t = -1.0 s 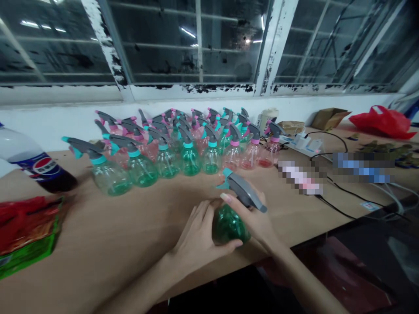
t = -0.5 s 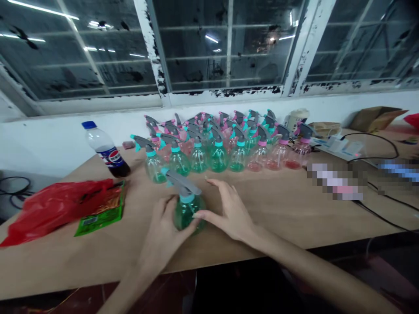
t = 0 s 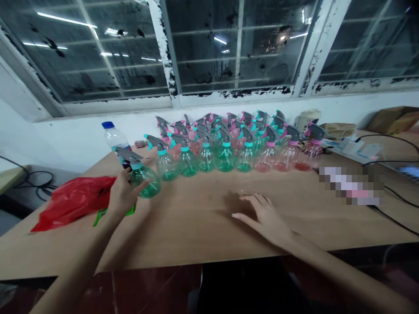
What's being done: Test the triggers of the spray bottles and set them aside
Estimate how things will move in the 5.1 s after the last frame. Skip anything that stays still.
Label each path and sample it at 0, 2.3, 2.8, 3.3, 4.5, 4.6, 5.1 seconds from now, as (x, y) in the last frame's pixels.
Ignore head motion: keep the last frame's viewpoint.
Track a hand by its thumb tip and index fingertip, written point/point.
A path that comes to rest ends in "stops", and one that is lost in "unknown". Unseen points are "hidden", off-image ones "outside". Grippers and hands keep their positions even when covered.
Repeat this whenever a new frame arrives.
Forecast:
green spray bottle with grey and teal trigger: (166, 163) (216, 209) (222, 213) (234, 215) (269, 208) (273, 207) (278, 209)
left hand: (149, 179)/(140, 172) (202, 188)/(203, 193) unknown
right hand: (236, 216)/(240, 202) (215, 218)/(219, 174) (216, 199)/(207, 179) (228, 199)/(220, 176) (264, 193)/(261, 167) (269, 194)/(265, 168) (281, 184)/(275, 166)

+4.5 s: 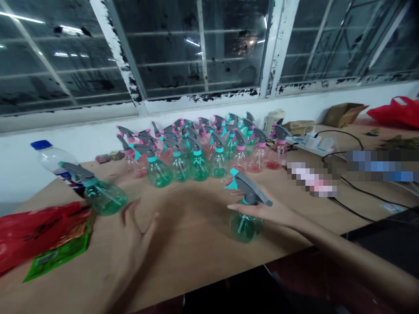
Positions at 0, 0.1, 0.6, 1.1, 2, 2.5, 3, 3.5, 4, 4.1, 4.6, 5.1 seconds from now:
green spray bottle with grey and teal trigger: (245, 216) (251, 213) (259, 207) (257, 204) (257, 210) (255, 218) (252, 220) (250, 220) stops
left hand: (153, 215)/(137, 199) (181, 217)/(176, 202) (229, 213)/(233, 199) (212, 198)/(208, 189) (216, 201)/(212, 192) stops
right hand: (232, 209)/(229, 180) (237, 209)/(234, 179) (246, 198)/(240, 179) (243, 187)/(241, 181) (244, 195)/(241, 185) (244, 198)/(241, 191) (241, 201)/(237, 195) (239, 202)/(235, 192) (239, 206)/(236, 194) (239, 206)/(235, 189) (240, 206)/(234, 189) (237, 204)/(237, 189)

